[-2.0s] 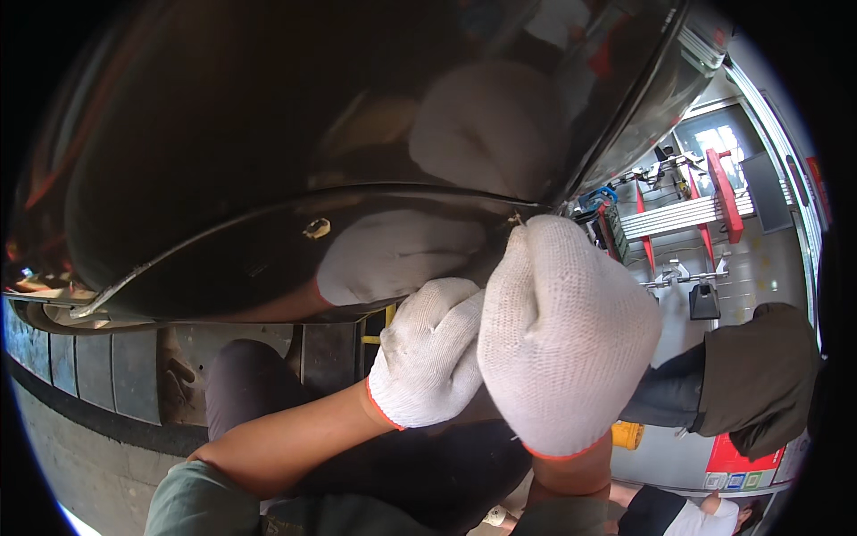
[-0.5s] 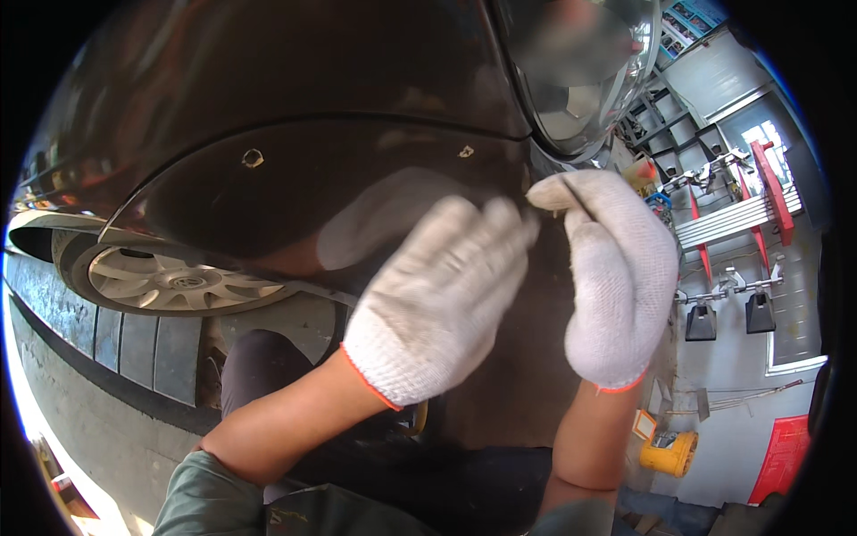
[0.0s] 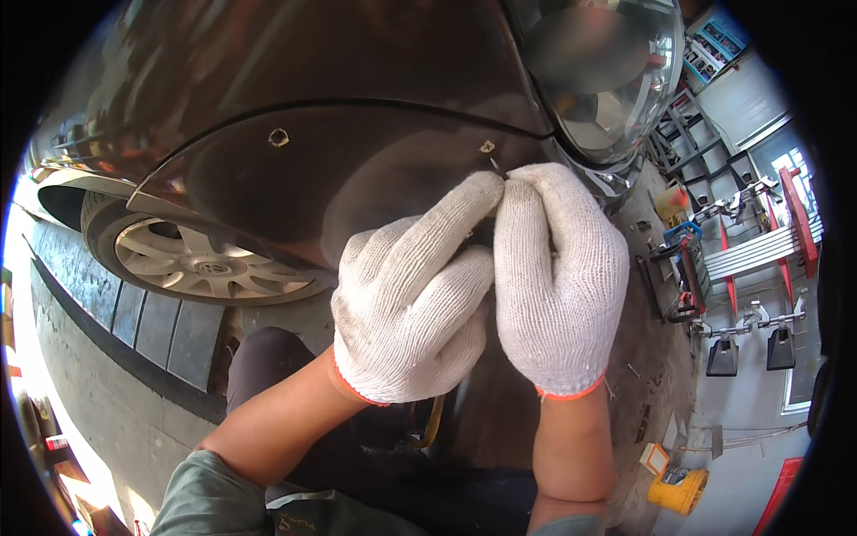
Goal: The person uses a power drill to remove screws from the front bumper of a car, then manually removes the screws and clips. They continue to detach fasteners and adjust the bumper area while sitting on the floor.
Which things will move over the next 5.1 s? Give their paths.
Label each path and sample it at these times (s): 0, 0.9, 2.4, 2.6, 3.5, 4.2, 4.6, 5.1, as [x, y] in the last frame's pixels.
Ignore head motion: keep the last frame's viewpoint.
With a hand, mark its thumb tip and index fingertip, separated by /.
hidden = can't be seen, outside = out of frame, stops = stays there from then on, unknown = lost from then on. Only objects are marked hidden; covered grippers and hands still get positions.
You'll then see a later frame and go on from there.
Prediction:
blue cordless drill: hidden hidden hidden hidden hidden hidden [408, 433] [364, 425]
left hand: [464, 284]/[483, 251] [486, 291]/[499, 245] [490, 291]/[496, 243] [491, 289]/[498, 243] [495, 296]/[501, 243] [483, 292]/[506, 271] [460, 329]/[490, 322] [444, 307]/[476, 299]
right hand: [513, 190]/[504, 193] [511, 186]/[502, 190] [506, 185]/[495, 192] [509, 185]/[497, 189] [510, 184]/[498, 191] [589, 207]/[561, 213] [538, 316]/[533, 306] [376, 373]/[383, 366]

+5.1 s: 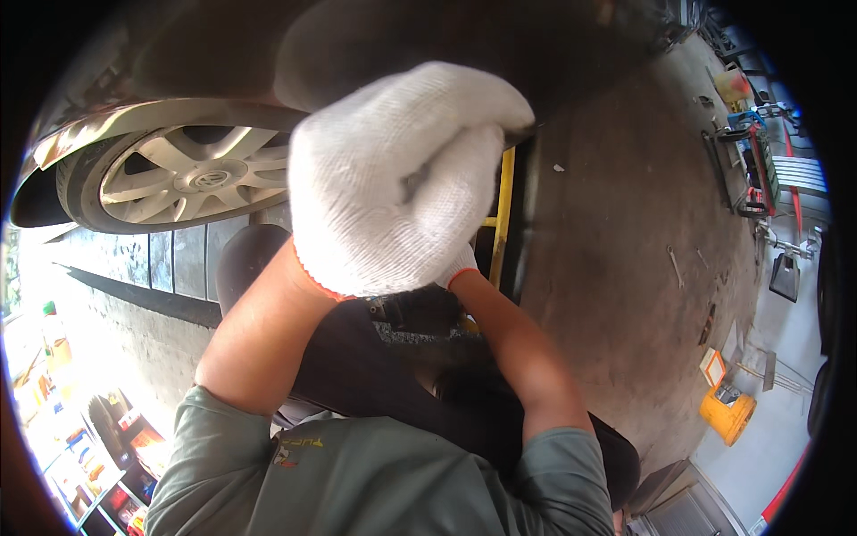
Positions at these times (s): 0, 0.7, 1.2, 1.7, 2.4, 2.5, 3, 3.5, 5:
blue cordless drill: [415, 311] [416, 303] [609, 407] [790, 246] [719, 268] [733, 281] [613, 288] [590, 290] [646, 286]
left hand: [451, 121]/[505, 106] [491, 165]/[516, 143] [249, 81]/[341, 32] unknown
right hand: [423, 251]/[430, 241] [420, 308]/[408, 282] [569, 342]/[585, 281] [562, 310]/[618, 228] [545, 307]/[630, 233] [535, 310]/[626, 235] [326, 286]/[384, 197] [328, 298]/[365, 209] [422, 311]/[438, 260]

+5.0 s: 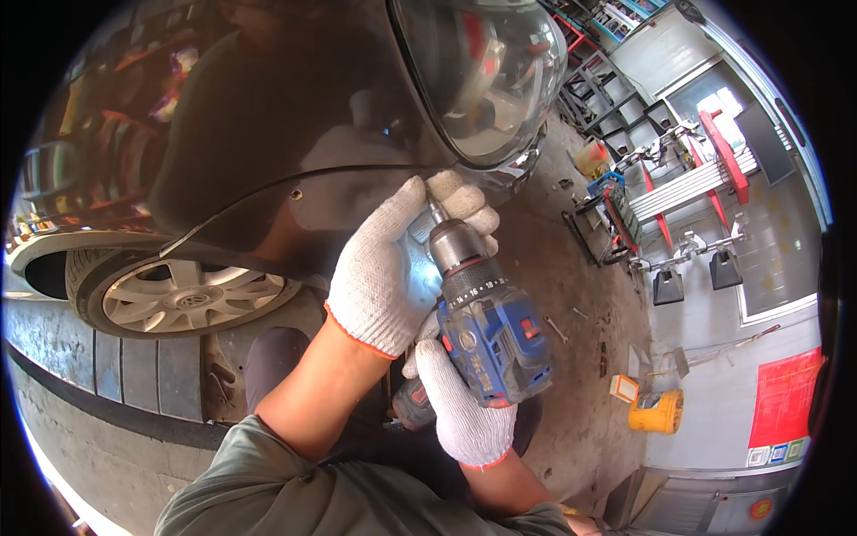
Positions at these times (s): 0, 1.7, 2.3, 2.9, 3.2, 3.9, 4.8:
blue cordless drill: [482, 326] [502, 323] [501, 324] [492, 329] [486, 331] [485, 341] [575, 386]
long black screw: hidden hidden [426, 189] [427, 188] [428, 189] [428, 191] [523, 279]
left hand: [415, 179]/[451, 180] [416, 183]/[446, 193] [420, 187]/[452, 199] [418, 193]/[449, 203] [414, 191]/[449, 203] [421, 196]/[453, 211] [539, 310]/[531, 295]
right hand: [420, 352]/[420, 336] [442, 358]/[453, 335] [439, 360]/[443, 339] [432, 368]/[444, 337] [431, 371]/[452, 324] [428, 375]/[442, 335] [546, 414]/[548, 350]

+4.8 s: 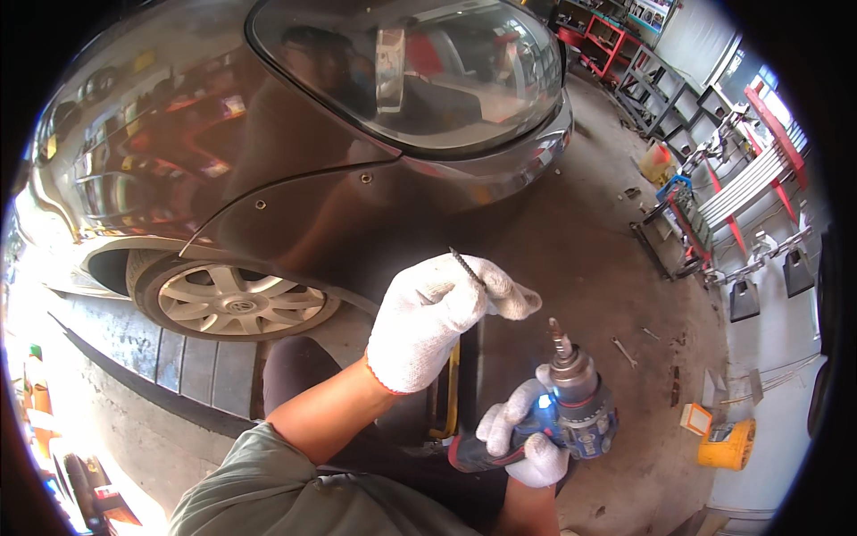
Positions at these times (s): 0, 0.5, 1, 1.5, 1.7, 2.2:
blue cordless drill: [576, 409] [583, 413] [463, 419] [383, 417] [380, 417] [387, 412]
long black screw: [467, 268] [483, 332] hidden hidden hidden hidden
left hand: [474, 301]/[492, 290] [491, 354]/[480, 345] [279, 326]/[277, 323] [308, 349]/[305, 345] [313, 353]/[310, 347] [294, 350]/[295, 348]
right hand: [533, 440]/[544, 362] [546, 451]/[530, 413] [467, 436]/[458, 385] [403, 415]/[388, 396] [399, 418]/[385, 398] [405, 421]/[400, 405]

